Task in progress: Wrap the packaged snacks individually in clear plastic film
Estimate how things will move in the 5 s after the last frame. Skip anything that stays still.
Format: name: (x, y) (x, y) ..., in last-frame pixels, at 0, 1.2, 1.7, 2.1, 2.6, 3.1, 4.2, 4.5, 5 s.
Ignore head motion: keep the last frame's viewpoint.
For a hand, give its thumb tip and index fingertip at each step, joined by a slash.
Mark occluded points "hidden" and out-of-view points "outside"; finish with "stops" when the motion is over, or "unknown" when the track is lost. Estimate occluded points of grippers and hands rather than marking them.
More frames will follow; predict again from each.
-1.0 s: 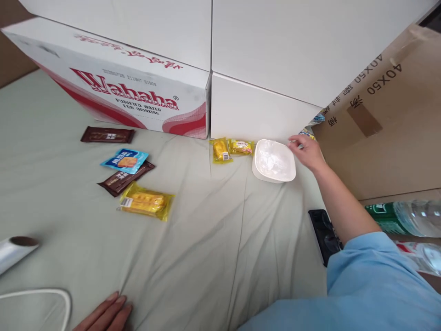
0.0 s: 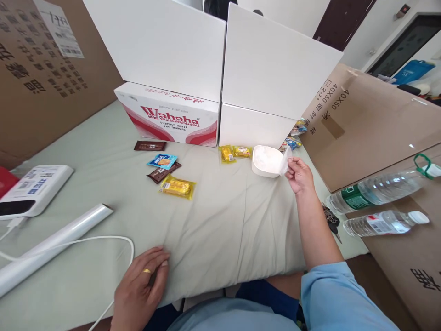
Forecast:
clear plastic film sheet: (285, 163) (221, 200) (225, 202) (221, 203) (210, 209) (224, 210) (217, 208) (209, 216) (196, 225)
left hand: (165, 263)/(172, 258) (204, 195)/(202, 198) (201, 201)/(207, 197) (215, 206)/(210, 205) (214, 203)/(202, 198) (205, 211)/(198, 209) (205, 206)/(201, 213) (206, 206)/(203, 211) (180, 208)/(176, 218)
right hand: (287, 162)/(289, 160) (237, 192)/(238, 194) (240, 188)/(243, 190) (238, 186)/(241, 190) (212, 215)/(206, 200) (235, 192)/(234, 190) (236, 195)/(238, 193) (212, 225)/(218, 218) (225, 232)/(226, 222)

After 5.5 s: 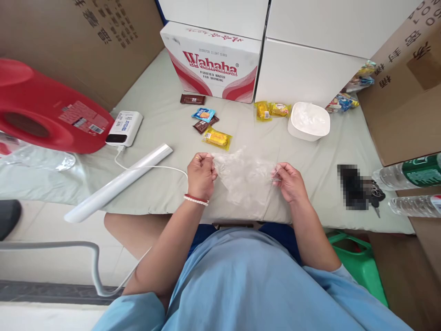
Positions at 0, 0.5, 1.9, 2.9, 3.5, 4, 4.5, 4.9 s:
clear plastic film sheet: (245, 179) (246, 191) (247, 186) (253, 187) stops
brown snack bar: (205, 124) (205, 124) (205, 124) (205, 124) (196, 116) (191, 100) (240, 162) (253, 176)
brown snack bar: (193, 99) (193, 99) (193, 99) (193, 99) (193, 99) (190, 103) (238, 163) (251, 178)
blue snack packet: (204, 114) (204, 114) (204, 114) (202, 112) (208, 112) (213, 112) stops
left hand: (215, 152)/(210, 159) (205, 159)/(203, 158) (222, 160)/(221, 151) (218, 176)/(219, 163) stops
right hand: (276, 165)/(276, 169) (281, 174)/(283, 177) (269, 215)/(262, 200) (214, 129)/(205, 118) (196, 119)/(197, 109) (191, 107)/(193, 99) (239, 167)/(234, 153) (252, 185)/(246, 169)

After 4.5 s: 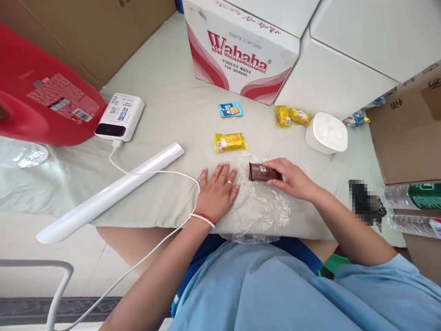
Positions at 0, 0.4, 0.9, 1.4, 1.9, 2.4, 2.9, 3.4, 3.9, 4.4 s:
brown snack bar: (265, 172) (270, 186) (278, 190) (280, 193) (279, 194) (280, 196) (280, 196) (280, 196) (280, 201) (288, 195)
brown snack bar: (265, 175) (271, 189) (280, 194) (282, 196) stops
blue snack packet: (231, 109) (231, 109) (231, 109) (231, 109) (231, 109) (227, 110) (270, 146) (285, 157) stops
left hand: (238, 185)/(237, 170) (238, 187)/(237, 168) (248, 208)/(255, 186) (244, 216)/(248, 190) (242, 216)/(247, 191) (243, 217)/(246, 191) (241, 216)/(245, 192) (238, 242)/(247, 213) (238, 228)/(243, 220) (240, 218)/(243, 207)
right hand: (267, 180)/(260, 163) (273, 197)/(267, 179) (283, 199)/(276, 185) (283, 203)/(280, 187) (283, 203)/(279, 185) (233, 123)/(229, 106) (272, 154)/(268, 141) (295, 225)/(291, 212) (296, 195)/(294, 190) (295, 204)/(298, 182)

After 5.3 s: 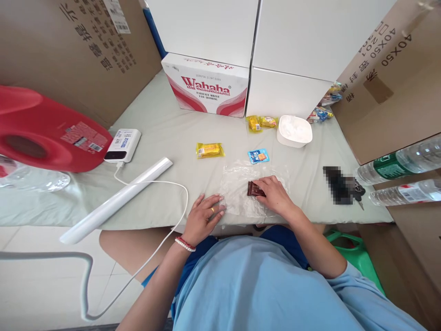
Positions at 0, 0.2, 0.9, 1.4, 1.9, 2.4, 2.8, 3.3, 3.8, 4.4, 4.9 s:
clear plastic film sheet: (249, 190) (249, 190) (252, 190) (257, 183) (265, 190) (259, 188) (247, 186) (248, 187) (247, 189) (260, 189) (272, 200)
brown snack bar: (257, 188) (257, 189) (261, 191) (261, 191) (264, 191) (264, 189) (258, 190) (256, 189) (253, 190) (264, 191) (275, 200)
left hand: (222, 211)/(226, 209) (220, 212)/(227, 208) (218, 209)/(225, 206) (231, 168)/(229, 170) (252, 179)/(257, 175) (257, 186)/(260, 189) (229, 171)/(234, 170) (235, 181)/(244, 182) (238, 183)/(236, 176) (266, 195)/(268, 195) (265, 206)/(270, 193)
right hand: (257, 196)/(251, 183) (256, 196)/(251, 182) (280, 206)/(276, 207) (288, 179)/(285, 180) (271, 172)/(270, 167) (272, 189)/(266, 192) (266, 203)/(260, 206) (268, 203)/(260, 204) (264, 203)/(257, 200) (271, 198)/(264, 198) (286, 198)/(287, 200)

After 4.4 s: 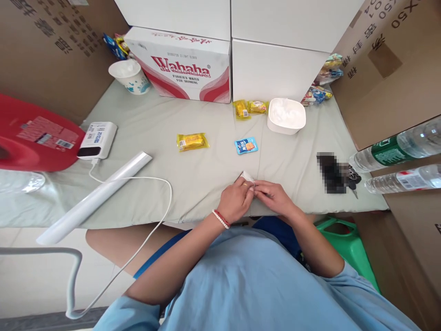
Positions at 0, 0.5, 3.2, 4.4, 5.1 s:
clear plastic film sheet: (248, 181) (261, 192) hidden hidden hidden
brown snack bar: (249, 184) (263, 193) hidden hidden hidden
white paper cup: (130, 77) (130, 77) (130, 77) (231, 144) (230, 162)
crumpled plastic film: (127, 69) (127, 69) (127, 69) (245, 153) (254, 143)
left hand: (251, 188)/(255, 187) (252, 199)/(257, 186) (202, 179)/(207, 178) (224, 161)/(230, 168) (227, 178)/(227, 159)
right hand: (256, 191)/(249, 191) (274, 191)/(275, 192) (299, 88)/(298, 87) (245, 153)/(239, 144) (235, 164)/(234, 162)

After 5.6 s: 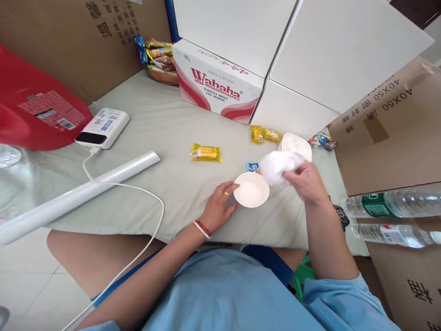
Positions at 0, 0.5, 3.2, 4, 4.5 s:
white paper cup: (251, 190) (251, 192) hidden (347, 123) (347, 123)
crumpled plastic film: (277, 166) hidden (301, 151) stops
pink plastic bowl: (163, 74) (163, 74) (149, 93) (247, 121) (277, 149)
pile of assorted snack packets: (156, 54) (156, 54) (142, 74) (239, 122) (229, 134)
left hand: (235, 203)/(240, 186) (236, 208)/(242, 205) (158, 108)/(156, 105) (233, 112)/(223, 121) (241, 160)/(246, 163)

